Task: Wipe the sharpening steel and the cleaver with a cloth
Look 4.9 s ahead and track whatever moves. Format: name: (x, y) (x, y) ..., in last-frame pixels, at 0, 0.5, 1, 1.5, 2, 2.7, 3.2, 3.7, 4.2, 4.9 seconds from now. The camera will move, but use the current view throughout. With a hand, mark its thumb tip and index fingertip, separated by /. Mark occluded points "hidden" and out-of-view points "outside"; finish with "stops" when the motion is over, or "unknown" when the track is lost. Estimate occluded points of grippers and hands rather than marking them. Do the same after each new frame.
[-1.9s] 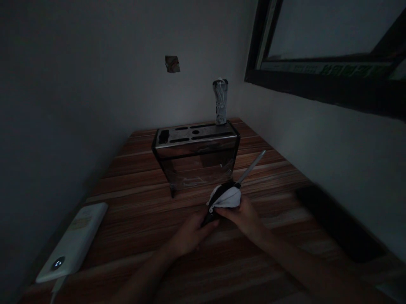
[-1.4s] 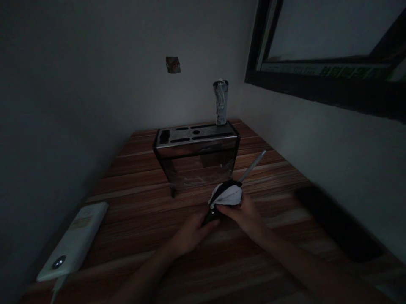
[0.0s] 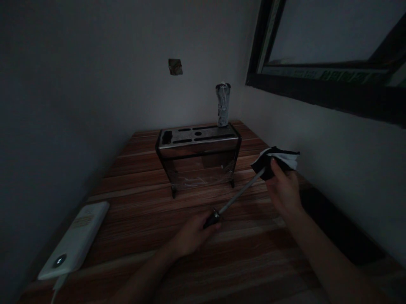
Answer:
black and white cloth: (275, 162) (241, 181) (226, 196) (228, 194) (245, 178) (275, 162) (232, 189) (226, 196) (231, 191) (264, 166)
right hand: (271, 159)/(273, 158) (233, 185)/(234, 179) (216, 208)/(219, 199) (219, 204)/(220, 196) (238, 181)/(239, 175) (273, 158)/(274, 156) (224, 198)/(225, 189) (216, 209)/(218, 198) (222, 201)/(224, 192) (260, 165)/(262, 162)

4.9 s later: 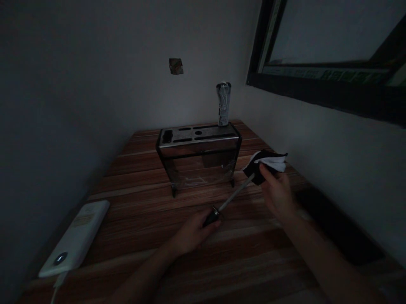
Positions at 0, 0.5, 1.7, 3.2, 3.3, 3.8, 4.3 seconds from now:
black and white cloth: (264, 165) (289, 158) (271, 165) (241, 179) (236, 183) (227, 194) (229, 192)
left hand: (220, 222)/(220, 223) (221, 225)/(219, 227) (213, 216)/(211, 215) (214, 217)/(214, 215) (214, 217)/(214, 215) (215, 218)/(217, 209) (215, 218)/(217, 209)
right hand: (260, 164)/(262, 161) (285, 155)/(289, 153) (275, 165)/(272, 159) (233, 184)/(234, 179) (228, 190)/(229, 184) (216, 205)/(218, 198) (220, 200)/(222, 192)

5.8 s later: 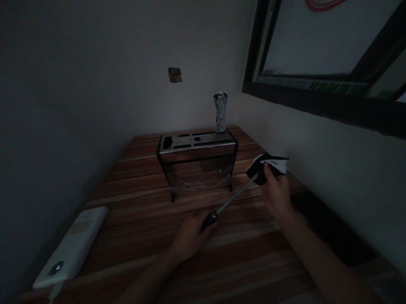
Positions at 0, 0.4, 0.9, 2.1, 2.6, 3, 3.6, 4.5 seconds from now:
black and white cloth: (266, 167) (241, 182) (225, 197) (263, 168) (270, 167) (245, 180) (225, 197) (241, 180)
left hand: (215, 223)/(215, 222) (214, 221)/(214, 221) (214, 222)/(216, 212) (216, 223)/(214, 224) (216, 224)/(216, 222) (215, 222)/(214, 221) (214, 222)/(216, 213) (214, 221)/(214, 221)
right hand: (264, 164)/(264, 163) (235, 185)/(235, 181) (215, 209)/(217, 200) (262, 166)/(262, 164) (267, 164)/(268, 162) (240, 181)/(239, 178) (216, 207)/(219, 198) (236, 183)/(237, 177)

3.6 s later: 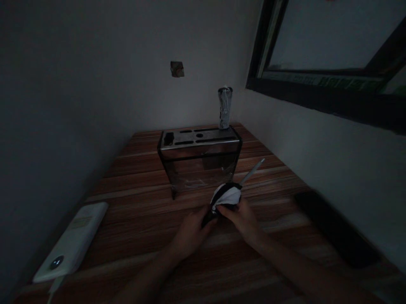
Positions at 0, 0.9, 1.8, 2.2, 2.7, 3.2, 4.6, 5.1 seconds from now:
black and white cloth: (226, 196) (244, 179) (271, 167) (249, 177) (226, 196) (229, 193) (266, 168) (232, 190)
right hand: (217, 206)/(220, 197) (239, 182)/(240, 176) (269, 163)/(269, 161) (245, 176)/(243, 175) (217, 206)/(219, 198) (221, 202)/(222, 194) (263, 165)/(264, 164) (223, 199)/(225, 191)

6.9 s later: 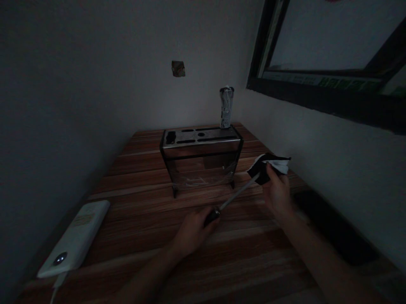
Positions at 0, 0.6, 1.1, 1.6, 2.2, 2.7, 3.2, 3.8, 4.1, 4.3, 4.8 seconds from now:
black and white cloth: (268, 167) (265, 169) (231, 191) (228, 194) (240, 183) (267, 167) (274, 165) (251, 177) (231, 190) (227, 194) (227, 193)
right hand: (266, 164)/(268, 163) (264, 165)/(265, 165) (223, 198)/(225, 191) (219, 204)/(221, 195) (234, 186)/(233, 181) (265, 164)/(265, 163) (273, 161)/(274, 160) (245, 176)/(244, 175) (222, 197)/(223, 192) (217, 204)/(219, 197) (219, 202)/(221, 194)

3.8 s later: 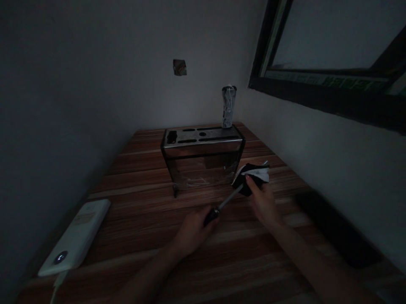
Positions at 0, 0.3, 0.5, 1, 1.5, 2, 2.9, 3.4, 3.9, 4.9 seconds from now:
black and white cloth: (252, 177) (231, 191) (228, 195) (228, 193) (241, 181) (269, 167) (243, 180) (228, 195) (232, 192) (275, 166)
right hand: (246, 177)/(245, 175) (223, 198)/(224, 192) (218, 204)/(219, 197) (220, 202)/(221, 195) (236, 184)/(235, 181) (268, 163)/(267, 163) (237, 185)/(237, 182) (219, 205)/(220, 197) (223, 199)/(225, 193) (272, 162)/(273, 162)

